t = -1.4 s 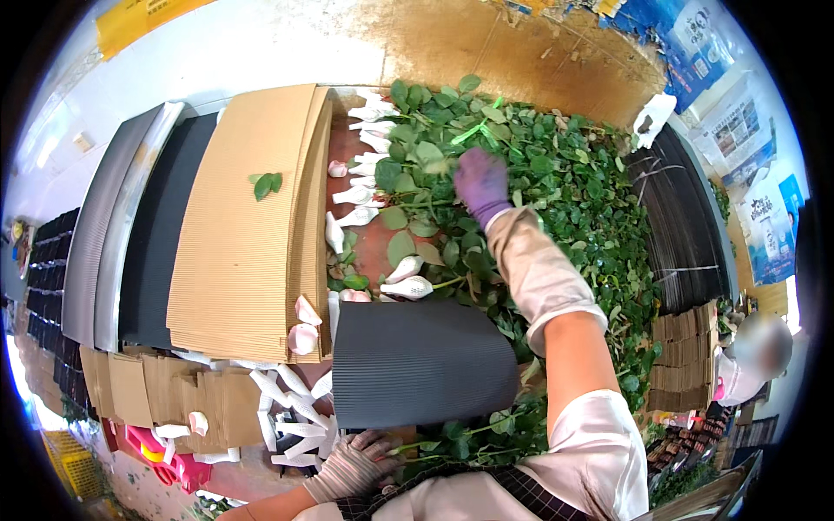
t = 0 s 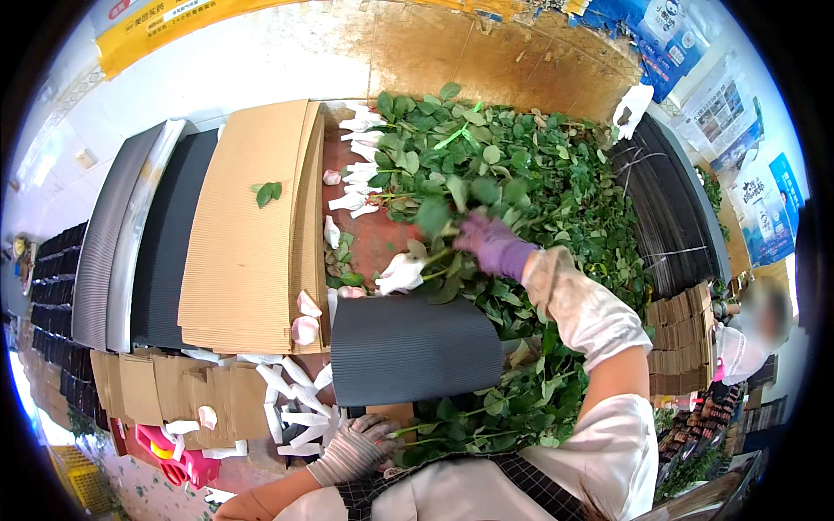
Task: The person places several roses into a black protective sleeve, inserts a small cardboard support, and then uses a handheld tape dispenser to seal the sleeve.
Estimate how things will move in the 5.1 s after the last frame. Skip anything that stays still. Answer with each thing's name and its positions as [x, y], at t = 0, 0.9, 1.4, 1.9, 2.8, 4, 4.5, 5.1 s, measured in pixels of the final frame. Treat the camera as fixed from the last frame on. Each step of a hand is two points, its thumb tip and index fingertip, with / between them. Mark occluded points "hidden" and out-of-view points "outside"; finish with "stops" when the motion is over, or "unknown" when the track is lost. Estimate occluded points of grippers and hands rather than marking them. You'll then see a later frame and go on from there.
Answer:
pink rose with leafy stem: hidden [555, 203] [380, 240] stops
pink rose with leafy stem: hidden hidden [394, 151] [777, 154] [679, 347] [450, 255] stops
pink rose with leafy stem: hidden hidden hidden hidden hidden [397, 203] hidden [730, 282]
white mesh bud sleeve: hidden hidden hidden hidden hidden [376, 207] [431, 215] [723, 291]
white mesh bud sleeve: hidden [549, 205] [365, 243] stops
left hand: [385, 458]/[399, 443] [384, 450]/[399, 435] [389, 463]/[399, 449] [386, 451]/[397, 434] [381, 440]/[395, 431] [383, 457]/[393, 444] [378, 442]/[390, 430] [370, 429]/[392, 416]
right hand: [484, 253]/[461, 243] [527, 200]/[525, 186] [405, 157]/[409, 151] [750, 149]/[746, 139] [664, 358]/[679, 333] [417, 199]/[414, 195] [753, 248]/[754, 224] [719, 307]/[735, 282]

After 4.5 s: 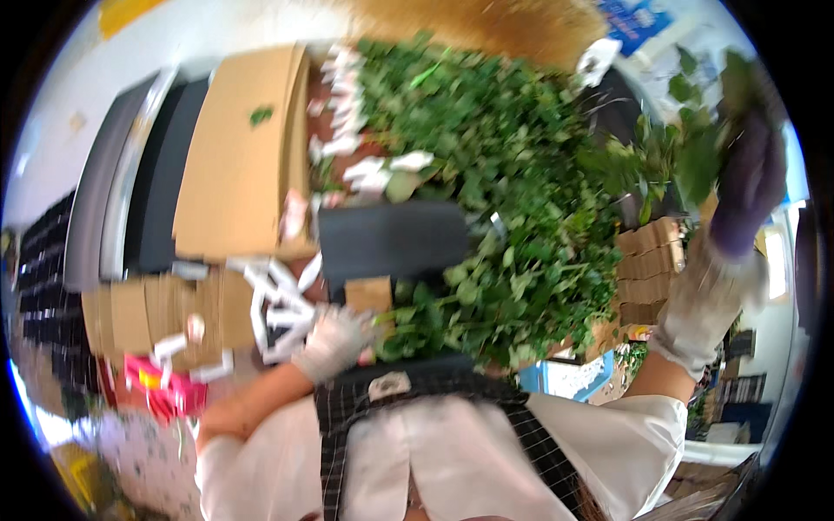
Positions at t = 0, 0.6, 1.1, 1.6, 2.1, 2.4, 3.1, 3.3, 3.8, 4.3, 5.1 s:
pink rose with leafy stem: [370, 142] [370, 142] [370, 142] [370, 142] [370, 142] [370, 142] [370, 142] [370, 142] [370, 142] [370, 142] [491, 64]
pink rose with leafy stem: [736, 111] [677, 130] [460, 251] [384, 297] [380, 295] [376, 297] hidden hidden hidden hidden hidden
white mesh bud sleeve: [414, 110] [613, 81] [426, 249] [374, 304] [370, 300] [286, 284] hidden hidden hidden hidden hidden
white mesh bud sleeve: [357, 144] [357, 144] [357, 144] [357, 144] [357, 144] [357, 144] [357, 144] [357, 144] [357, 144] [357, 144] [481, 62]
left hand: [364, 340]/[376, 329] [356, 329]/[378, 315] [367, 337]/[390, 321] [376, 347]/[384, 325] [347, 307]/[343, 304] [277, 297]/[270, 297] [358, 321]/[371, 305] [348, 320]/[357, 298] [352, 322]/[361, 303] [371, 349]/[376, 325] [378, 339]/[382, 316]
right hand: [689, 128]/[686, 108] [647, 140]/[646, 106] [483, 270]/[463, 245] [419, 306]/[400, 294] [418, 301]/[397, 292] [417, 298]/[391, 287] [372, 288]/[368, 281] [366, 292]/[368, 280] [383, 296]/[373, 281] [435, 153]/[427, 149] [499, 112]/[494, 90]

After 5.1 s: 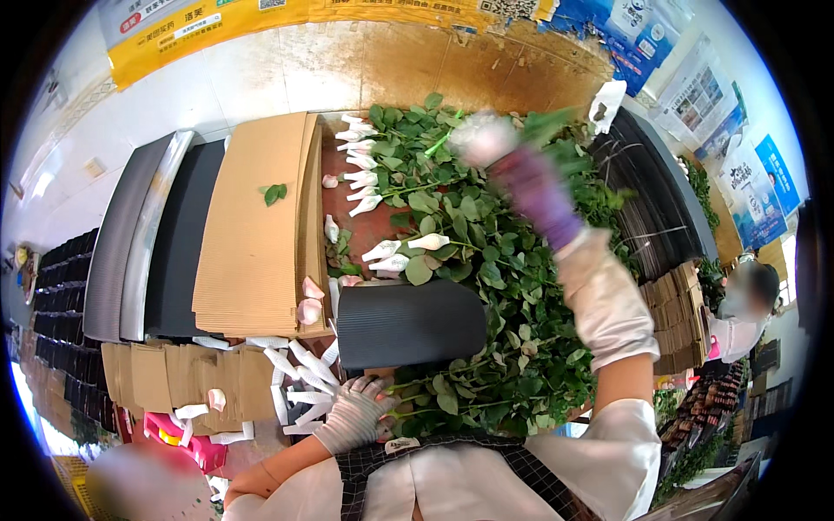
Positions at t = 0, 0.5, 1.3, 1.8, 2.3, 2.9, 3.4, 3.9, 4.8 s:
pink rose with leafy stem: [493, 141] [363, 245] stops
pink rose with leafy stem: [375, 201] [381, 221] [402, 373] [730, 323] [450, 342] [450, 342] [410, 375] [395, 366] [383, 373]
white mesh bud sleeve: [366, 204] [372, 226] [368, 405] [189, 398] [215, 361] stops
white mesh bud sleeve: [482, 139] [353, 248] stops
left hand: [392, 421]/[396, 399] [395, 434]/[398, 418] [312, 370]/[391, 329] [249, 390]/[225, 373] [379, 428]/[380, 414] [403, 424]/[397, 399] [403, 425]/[399, 398] [401, 422]/[396, 398] [295, 359]/[301, 343]
right hand: [504, 188]/[498, 164] [392, 211]/[385, 207] [421, 385]/[399, 368] [624, 303]/[618, 275] [443, 417]/[423, 396] [423, 400]/[412, 387] [434, 392]/[422, 378] [426, 372]/[406, 360] [520, 375]/[520, 351]

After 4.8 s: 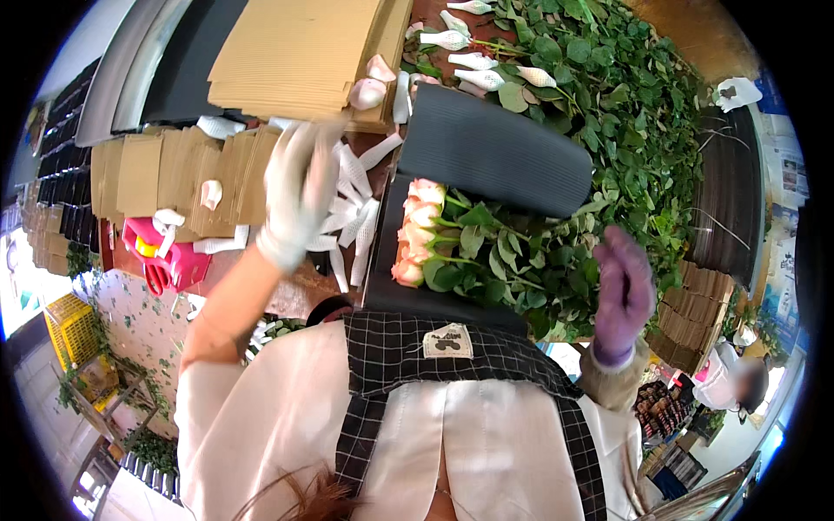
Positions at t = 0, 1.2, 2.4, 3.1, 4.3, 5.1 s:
black corrugated wrapping sheet: [489, 169] [489, 169] [489, 169] [489, 169] [489, 169] [477, 153]
left hand: [330, 140]/[346, 119] [413, 241]/[430, 232] [319, 180]/[322, 172] [324, 155]/[333, 142] [307, 127]/[327, 119] [325, 55]/[372, 78]
right hand: [602, 265]/[618, 237] [455, 263]/[455, 261] [529, 332]/[541, 312] [545, 381]/[557, 366] [543, 376]/[557, 360] [531, 360]/[540, 343]

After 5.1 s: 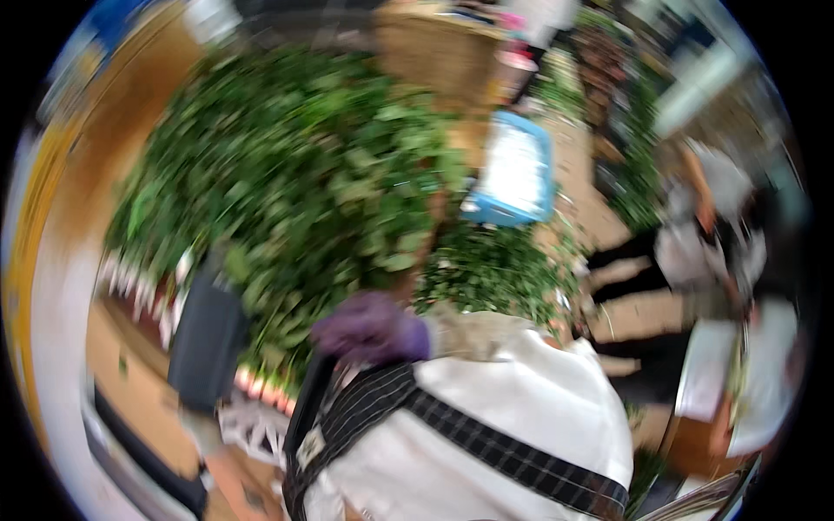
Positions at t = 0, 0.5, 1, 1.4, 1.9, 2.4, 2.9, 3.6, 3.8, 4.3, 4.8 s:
black corrugated wrapping sheet: [208, 349] [202, 342] [308, 346] [303, 334] [283, 336] [299, 337] [301, 346] [287, 348] [276, 335] [253, 348] [253, 348]
small brown cardboard support: hidden hidden hidden hidden outside [185, 479] [263, 386] [270, 378] stops
left hand: [166, 403]/[187, 376] [148, 352]/[157, 339] [291, 391]/[288, 368] [270, 473]/[262, 474] [235, 509]/outside [211, 490]/[215, 486] [268, 397]/[269, 398] [303, 387]/[269, 352] [305, 388]/[273, 349] [303, 382]/[292, 358] [303, 381]/[289, 359]
right hand: [336, 353]/[326, 339] [360, 272]/[341, 273] [284, 378]/[254, 362] [328, 372]/[289, 370] [318, 367]/[279, 371] [315, 371]/[278, 360] [309, 382]/[279, 368] [339, 379]/[319, 369] [345, 377]/[327, 362] [172, 292]/[170, 289] unknown

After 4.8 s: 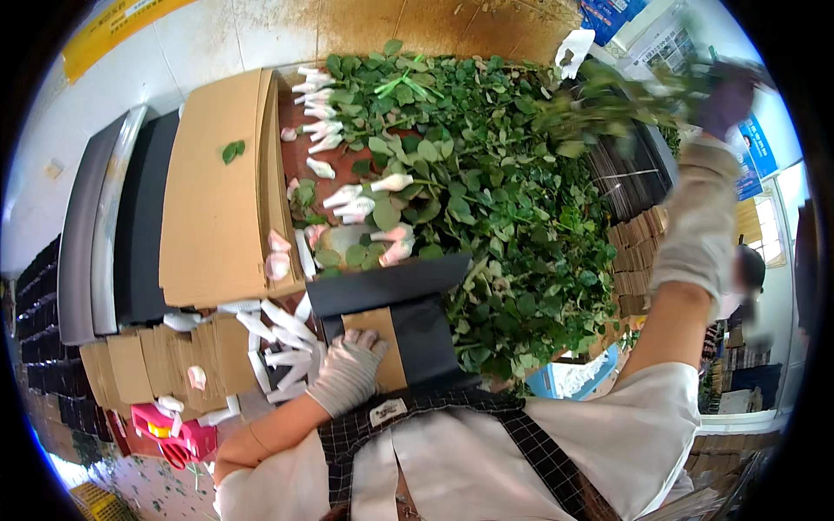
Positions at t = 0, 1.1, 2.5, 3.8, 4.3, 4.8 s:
pink rose with leafy stem: [723, 81] [383, 391] hidden [382, 396] [386, 385] [388, 385]
pink rose with leafy stem: [335, 139] hidden [519, 25] [388, 372] [419, 318] [365, 325]
white mesh bud sleeve: [325, 143] hidden [517, 15] [367, 377] hidden hidden
left hand: [377, 374]/[384, 348] [308, 412]/[295, 402] [383, 395]/[387, 383] [340, 391]/[331, 387] [382, 396]/[377, 383] [340, 363]/[332, 361]
right hand: [684, 66]/[683, 50] [414, 387]/[408, 383] [510, 56]/[513, 45] [409, 371]/[402, 363] [444, 337]/[429, 326] [412, 385]/[408, 373]

